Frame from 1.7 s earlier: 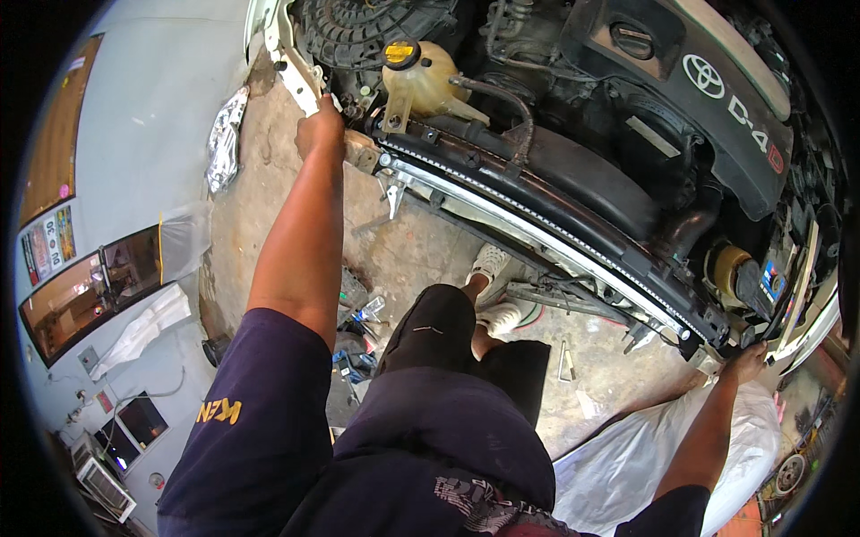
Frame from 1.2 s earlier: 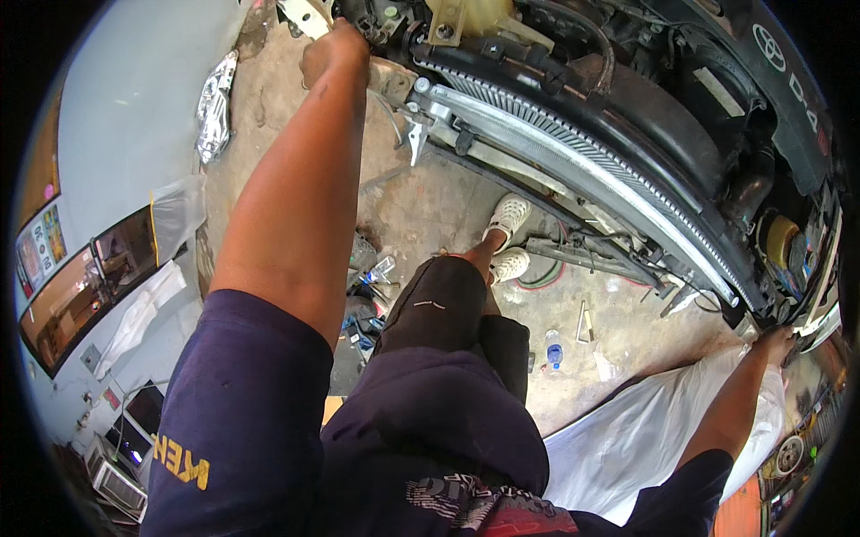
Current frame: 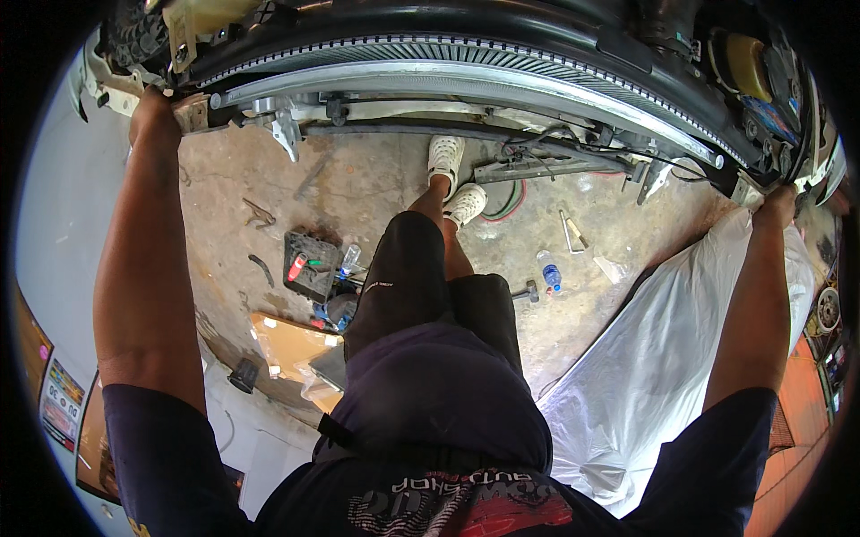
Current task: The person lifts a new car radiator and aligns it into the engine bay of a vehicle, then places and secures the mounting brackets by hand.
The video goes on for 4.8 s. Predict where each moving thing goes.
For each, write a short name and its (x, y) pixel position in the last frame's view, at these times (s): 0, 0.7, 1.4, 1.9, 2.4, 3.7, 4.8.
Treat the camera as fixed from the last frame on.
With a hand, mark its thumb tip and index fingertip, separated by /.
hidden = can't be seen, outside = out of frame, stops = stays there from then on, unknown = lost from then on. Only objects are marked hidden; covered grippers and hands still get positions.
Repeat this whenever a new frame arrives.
left hand: (158, 83)/(168, 90) (158, 83)/(165, 94) (147, 88)/(154, 103) (149, 84)/(154, 104) (157, 81)/(166, 96) (159, 78)/(172, 87) (152, 87)/(165, 99)

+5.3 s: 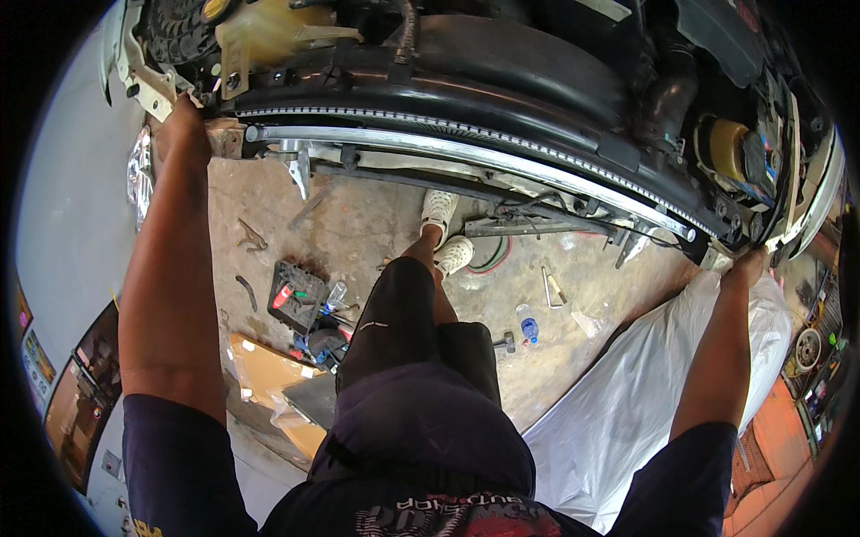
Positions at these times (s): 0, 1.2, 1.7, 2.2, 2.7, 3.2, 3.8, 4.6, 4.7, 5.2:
left hand: (186, 91)/(182, 118) (196, 87)/(190, 121) (194, 90)/(190, 124) (196, 89)/(191, 121) (193, 92)/(189, 124) (194, 93)/(193, 124) (233, 96)/(187, 93) (513, 222)/(563, 178) (513, 222)/(564, 176) (517, 202)/(548, 156)

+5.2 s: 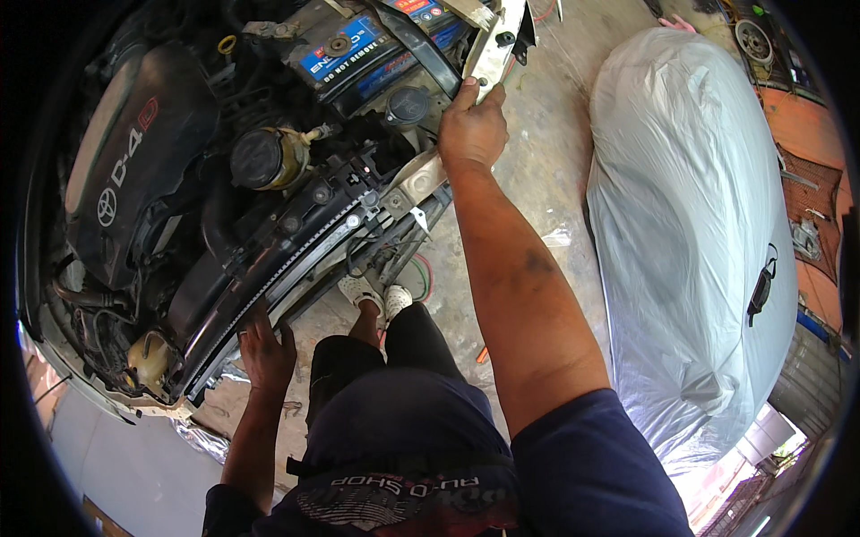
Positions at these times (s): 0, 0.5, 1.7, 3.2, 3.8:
left hand: (281, 324)/(258, 296) (279, 315)/(266, 302) (290, 313)/(272, 291) (290, 308)/(270, 290) (293, 306)/(271, 293)

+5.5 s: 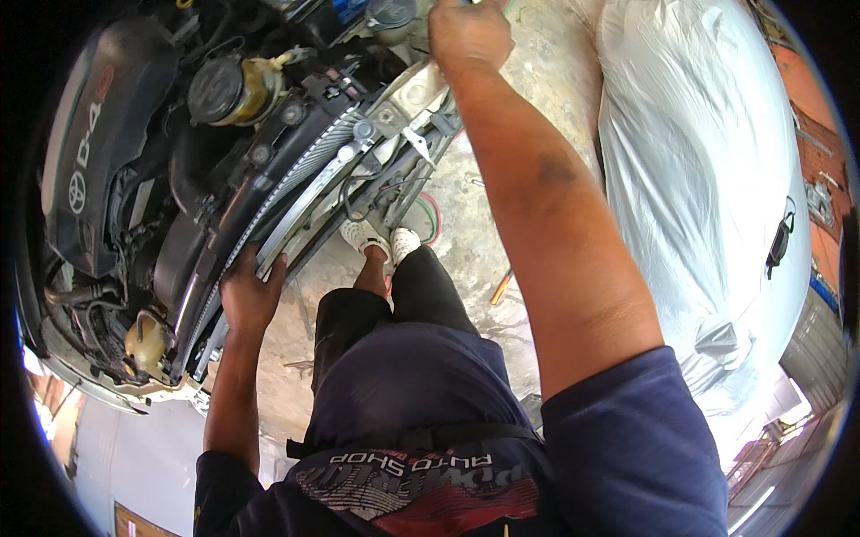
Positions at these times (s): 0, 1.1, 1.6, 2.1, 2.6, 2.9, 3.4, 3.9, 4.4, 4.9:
left hand: (282, 257)/(259, 244) (280, 281)/(252, 233) (281, 279)/(251, 235) (281, 277)/(252, 234) (283, 278)/(255, 234) (283, 279)/(255, 234) (281, 284)/(257, 234) stops

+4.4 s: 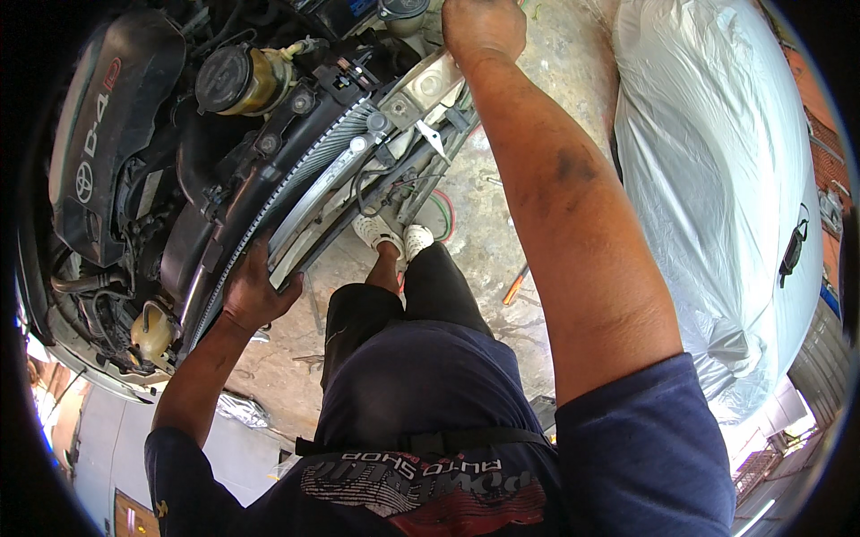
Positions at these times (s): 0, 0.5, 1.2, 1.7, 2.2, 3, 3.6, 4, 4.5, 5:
black and silver car radiator assembly: (275, 207) (275, 208) (272, 223) (270, 213) (277, 214) (275, 212) (276, 206) (281, 206) (283, 225) (268, 215)
left hand: (291, 277)/(266, 230) (291, 281)/(266, 229) (286, 253)/(269, 244) (282, 245)/(261, 238) (252, 297)/(230, 283) (241, 247)/(193, 204) (227, 159)/(194, 118) (228, 165)/(198, 126) (254, 167)/(227, 136) (216, 145)/(199, 122)
right hand: outside outside outside outside outside outside outside outside outside (454, 268)/(463, 258)

